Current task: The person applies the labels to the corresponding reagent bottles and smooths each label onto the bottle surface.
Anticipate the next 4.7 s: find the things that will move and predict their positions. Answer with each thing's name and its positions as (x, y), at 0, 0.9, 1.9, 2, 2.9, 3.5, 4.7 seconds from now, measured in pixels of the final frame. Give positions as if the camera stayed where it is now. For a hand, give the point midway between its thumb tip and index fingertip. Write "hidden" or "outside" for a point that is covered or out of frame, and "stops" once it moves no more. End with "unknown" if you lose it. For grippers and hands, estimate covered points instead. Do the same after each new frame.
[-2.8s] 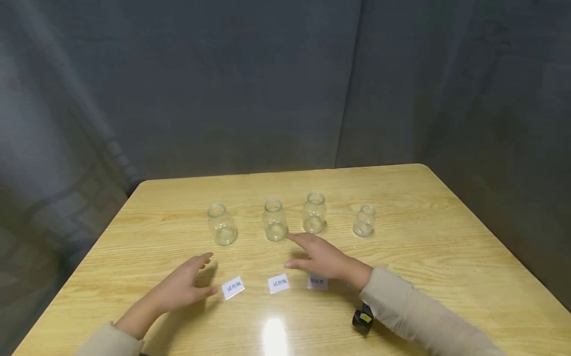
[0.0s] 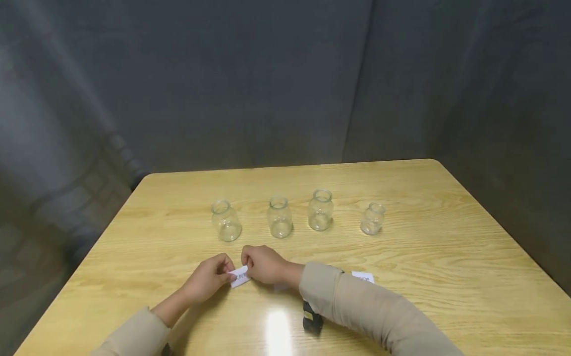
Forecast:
white printed label: (239, 276) (249, 261) (260, 261) (260, 261) (262, 262) (263, 257) (265, 253)
left hand: (234, 278) (242, 259) (250, 264) (251, 264) (252, 265) (253, 258) (263, 252)
right hand: (248, 273) (256, 257) (267, 255) stops

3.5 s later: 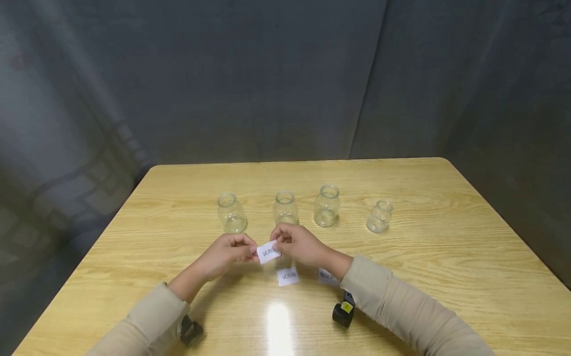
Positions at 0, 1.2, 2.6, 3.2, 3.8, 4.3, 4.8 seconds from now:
blank white backing paper: hidden hidden (260, 252) (255, 258) (251, 259) (242, 265) (240, 262)
left hand: (258, 253) (269, 247) (257, 250) (254, 256) (246, 259) (237, 265) (237, 257)
right hand: (275, 247) (273, 250) (273, 254) (269, 255) (269, 255) (269, 250) (263, 248)

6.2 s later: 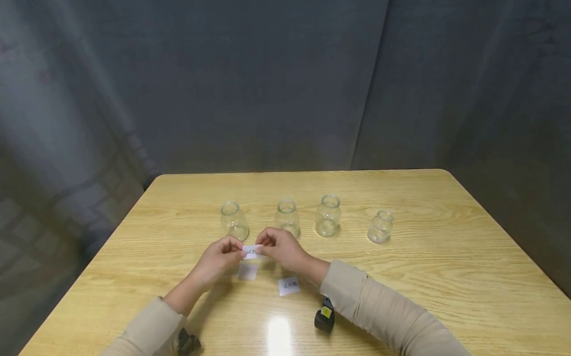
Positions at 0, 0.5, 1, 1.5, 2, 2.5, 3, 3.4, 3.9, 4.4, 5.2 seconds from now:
white printed label: (251, 251) (246, 249) (240, 245) (236, 240) (236, 235) stops
left hand: (246, 255) (239, 253) (234, 250) (231, 245) (231, 240) (230, 237) (230, 237) (229, 236) (227, 236) (225, 226) (225, 230)
right hand: (258, 251) (254, 248) (249, 244) (245, 239) (244, 234) (244, 233) (243, 232) (243, 231) (244, 228) (240, 223) (240, 224)

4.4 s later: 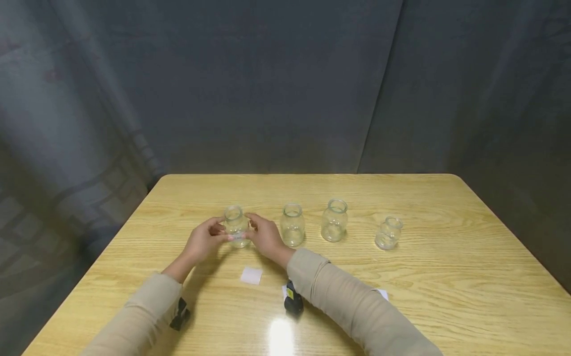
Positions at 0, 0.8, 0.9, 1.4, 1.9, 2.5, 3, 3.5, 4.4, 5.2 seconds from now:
left hand: (229, 228) (229, 232) (229, 233) (228, 232) (228, 229) (224, 233) (223, 241) (231, 251) (269, 276) (286, 287)
right hand: (244, 226) (245, 227) (245, 227) (245, 227) (246, 231) (250, 233) (257, 237) (266, 244) (288, 263) (299, 282)

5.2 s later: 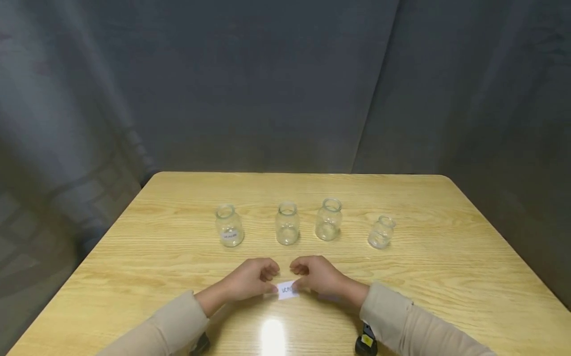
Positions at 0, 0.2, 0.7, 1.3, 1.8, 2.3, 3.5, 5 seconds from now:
white printed label: (287, 290) (286, 289) (286, 289) (285, 292) (284, 277) (288, 267) stops
left hand: (281, 285) (282, 285) (282, 286) (281, 293) (282, 277) (285, 264) (285, 264) (294, 266)
right hand: (293, 280) (294, 287) (294, 292) (294, 292) (293, 280) (294, 266) (300, 263) (293, 269)

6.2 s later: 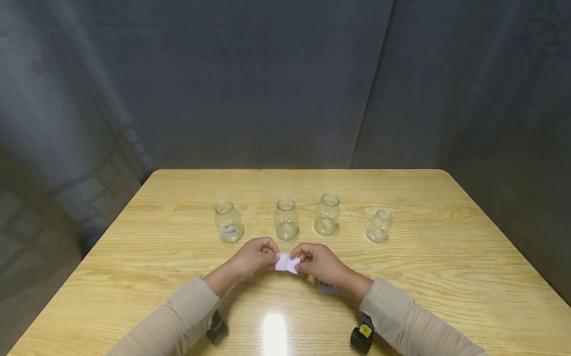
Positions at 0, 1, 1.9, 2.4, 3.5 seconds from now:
white printed label: (294, 265) (298, 260) (294, 256) (292, 256) (289, 235)
blank white backing paper: (282, 262) (278, 266) (275, 280) stops
left hand: (280, 260) (275, 265) (281, 263) (288, 256) (284, 237)
right hand: (295, 267) (303, 261) (301, 255) (296, 253) (297, 235)

